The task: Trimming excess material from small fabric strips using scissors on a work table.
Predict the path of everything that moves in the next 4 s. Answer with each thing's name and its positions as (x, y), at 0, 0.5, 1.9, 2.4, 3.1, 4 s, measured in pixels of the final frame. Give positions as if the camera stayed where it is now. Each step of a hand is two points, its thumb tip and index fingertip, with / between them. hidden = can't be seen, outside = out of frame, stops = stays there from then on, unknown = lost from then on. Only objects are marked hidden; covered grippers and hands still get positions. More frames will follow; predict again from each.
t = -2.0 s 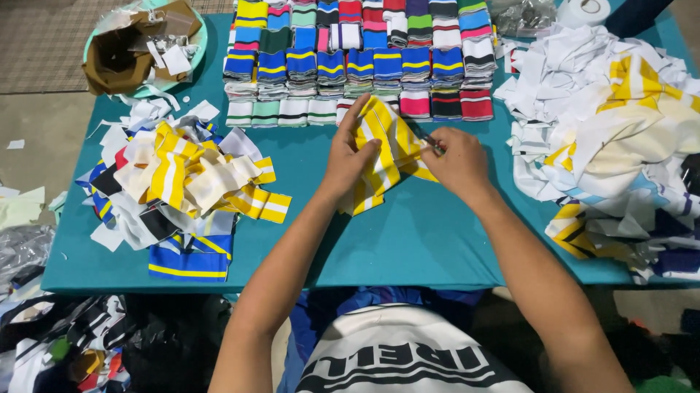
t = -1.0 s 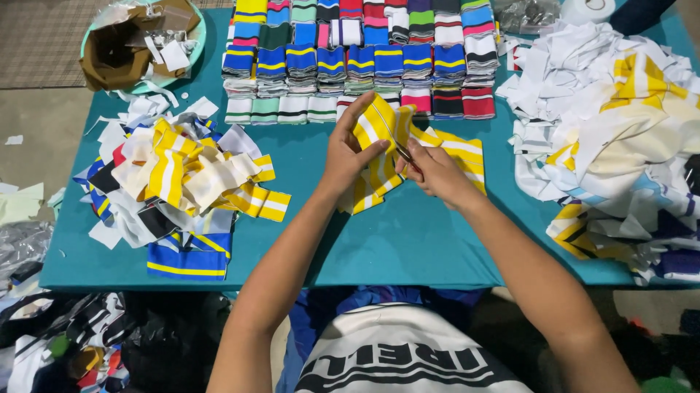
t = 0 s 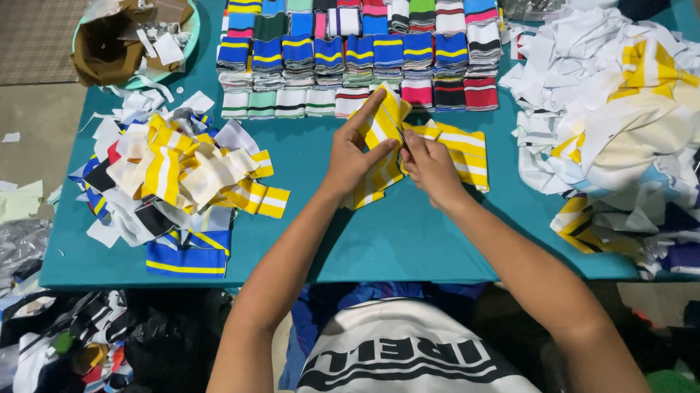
black thread snips: (401, 133) (402, 136) (409, 138) (413, 139) (413, 140) (419, 139)
narrow yellow strip with one white stripe: (380, 142) (379, 144) (390, 144) (394, 146) (394, 146) (401, 152)
left hand: (399, 142)/(380, 88) (401, 147)/(384, 91) (409, 159)/(396, 96) (415, 163)/(404, 98) (414, 166)/(404, 97) (422, 179)/(416, 102)
right hand: (409, 129)/(402, 163) (411, 128)/(401, 161) (410, 125)/(415, 158) (411, 121)/(412, 155) (413, 122)/(412, 156) (418, 113)/(414, 146)

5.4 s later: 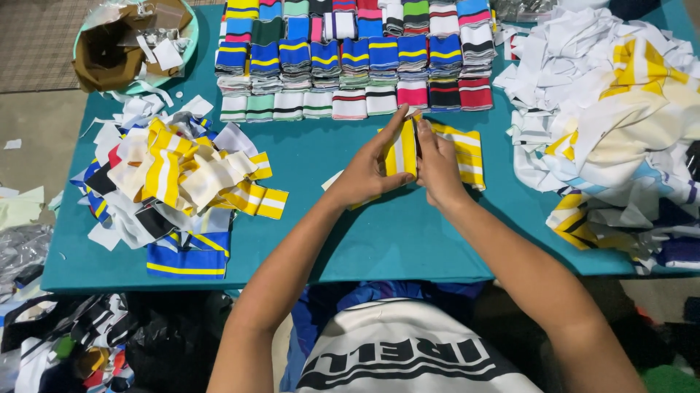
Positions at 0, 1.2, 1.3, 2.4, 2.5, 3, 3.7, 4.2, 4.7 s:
black thread snips: (418, 138) (401, 154) (409, 152) (524, 86) (528, 86) (484, 119) (473, 111) (485, 102) (500, 94)
narrow yellow strip with one white stripe: (400, 151) (360, 133) (349, 129) (370, 100) (378, 107) (422, 196) (434, 176) (430, 172) (409, 169)
wide yellow fabric with white stripes: (459, 151) (421, 152) stops
left hand: (416, 183)/(409, 105) (343, 103)/(302, 69) (307, 92)/(262, 71) (240, 86)/(208, 77) (246, 86)/(221, 75) (363, 196)/(365, 159) (436, 166)/(424, 184) (442, 200)/(454, 182) (409, 157)/(413, 172)
right hand: (415, 111)/(413, 145) (378, 180)/(385, 162) (387, 177)/(391, 160) (494, 95)/(497, 88) (500, 98)/(502, 93) (459, 150)/(466, 141) (451, 105)/(455, 119) (454, 95)/(457, 110) (470, 82)/(469, 100)

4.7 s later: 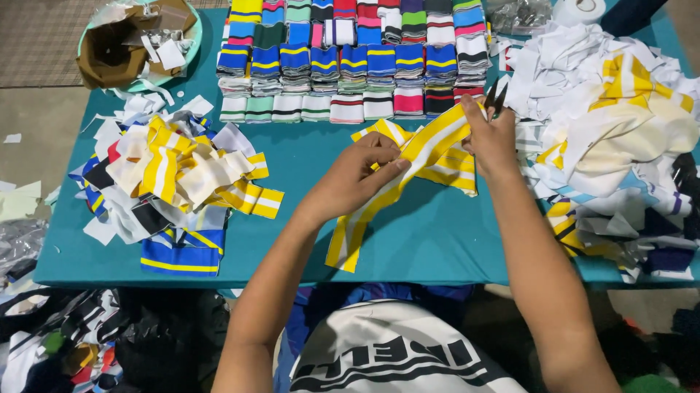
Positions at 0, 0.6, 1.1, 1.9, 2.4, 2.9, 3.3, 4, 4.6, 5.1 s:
black thread snips: (493, 104) (463, 119) (465, 121) (420, 143) (429, 141) (443, 142) (450, 126) (444, 133) (438, 135) (442, 127)
narrow yellow strip with one white stripe: (402, 172) (374, 138) (189, 110) (216, 186) stops
wide yellow fabric with white stripes: (437, 164) (437, 164) (437, 164) (401, 147) (391, 156) (418, 167) (423, 151) (415, 149) (414, 166) (407, 166)
left hand: (403, 161)/(407, 176) (374, 112)/(376, 92) (186, 60)/(178, 85) (391, 156)/(376, 148) (368, 124)/(359, 103) (380, 132)/(392, 108) (407, 161)/(395, 117) (403, 160)/(396, 154) (401, 178)/(417, 178) (389, 182)/(412, 165)
right hand: (465, 91)/(464, 109) (441, 109)/(444, 113) (446, 107)/(457, 134) (415, 150)/(415, 141) (403, 157)/(407, 132) (406, 147)/(421, 149) (412, 130)/(430, 139) (406, 139)/(414, 145) (410, 147)/(406, 137) (416, 134)/(419, 132)

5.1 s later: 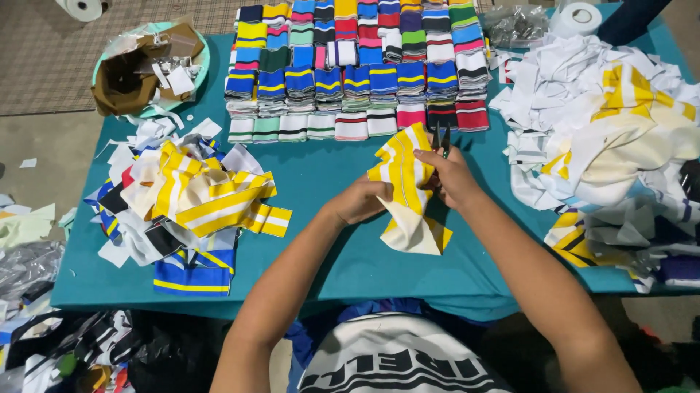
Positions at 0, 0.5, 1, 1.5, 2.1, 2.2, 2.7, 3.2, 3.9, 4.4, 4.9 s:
black thread snips: (441, 144) (425, 162) (422, 160) (435, 154) (442, 149) (443, 149) (458, 143) (458, 144) (460, 146) (461, 145) (455, 185)
wide yellow fabric with white stripes: (407, 186) (392, 177) (390, 173) (401, 168) (405, 169) (406, 170) (410, 161) (410, 163) (414, 160) (416, 170) (405, 174)
left hand: (391, 197)/(413, 181) (381, 165)/(387, 158) (408, 176)/(396, 156) (417, 195)/(407, 148) (405, 181)/(398, 155) (404, 179)/(398, 155) (400, 178)/(401, 147) (409, 169)/(405, 170) (409, 173)/(407, 166) (410, 173)/(408, 170) (371, 135)/(385, 137)
right hand: (416, 151)/(418, 149) (396, 181)/(413, 182) (398, 182)/(409, 182) (412, 173)/(423, 173) (413, 159)/(412, 156) (413, 158)/(413, 155) (432, 138)/(431, 138) (433, 139)/(432, 135) (424, 139)/(433, 148) (427, 140)/(429, 137) (432, 212)/(446, 219)

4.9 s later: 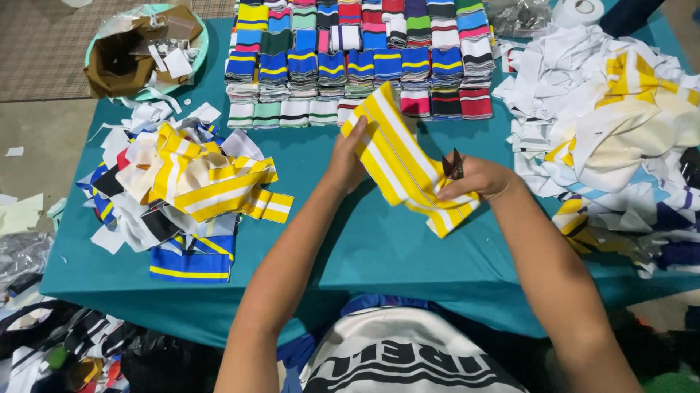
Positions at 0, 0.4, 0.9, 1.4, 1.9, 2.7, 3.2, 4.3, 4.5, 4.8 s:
black thread snips: (453, 168) (517, 141) (465, 142) (449, 137) (454, 133) (438, 137) (464, 127) (443, 135) (445, 136) (449, 135)
wide yellow fabric with white stripes: (402, 158) (411, 155) (428, 173) (408, 165) (418, 155) (397, 152) (420, 144) (406, 161) stops
left hand: (368, 119)/(382, 122) (313, 103)/(306, 95) (396, 155)/(398, 174) (399, 138)/(396, 159) (410, 148)/(400, 140) (402, 144)/(364, 92) (400, 141)/(398, 167) (402, 141)/(402, 150) (401, 149)/(383, 138) (400, 151)/(384, 136)
right hand: (430, 196)/(443, 202) (479, 168)/(480, 172) (442, 164)/(430, 150) (423, 148)/(417, 145) (418, 137)/(418, 132) (412, 141)/(432, 161) (429, 133)/(426, 127) (415, 148)/(410, 137) (413, 144)/(409, 132) (412, 150)/(408, 142)

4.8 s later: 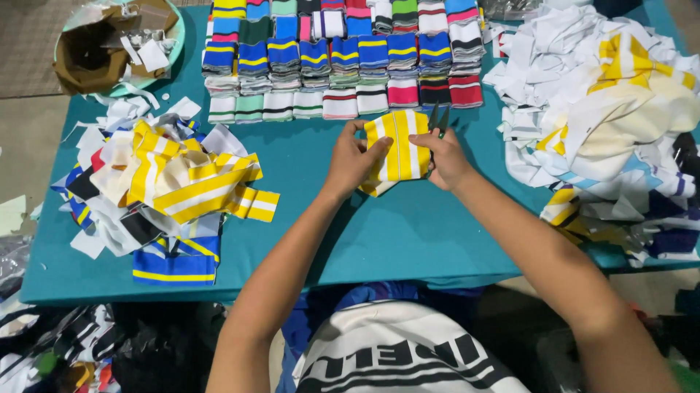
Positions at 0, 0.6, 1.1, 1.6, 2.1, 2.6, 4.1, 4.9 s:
black thread snips: (437, 124) (439, 126) (435, 127) (433, 128) (442, 125) (438, 126) (389, 142) (390, 143)
wide yellow fabric with white stripes: (397, 148) (398, 138) (387, 148) (381, 147) (390, 147) (384, 147) (373, 139) (371, 138)
left hand: (389, 142)/(373, 127) (381, 131)/(363, 121) (388, 134)/(383, 137) (380, 138)/(348, 113) (374, 128)/(383, 111) (376, 131)/(375, 120) (383, 138)/(369, 99) (381, 137)/(364, 97)
right hand: (401, 140)/(396, 132) (407, 144)/(405, 133) (404, 138)/(397, 126) (399, 140)/(403, 130) (408, 128)/(411, 116) (403, 128)/(408, 117) (397, 136)/(390, 167) (395, 144)/(383, 155)

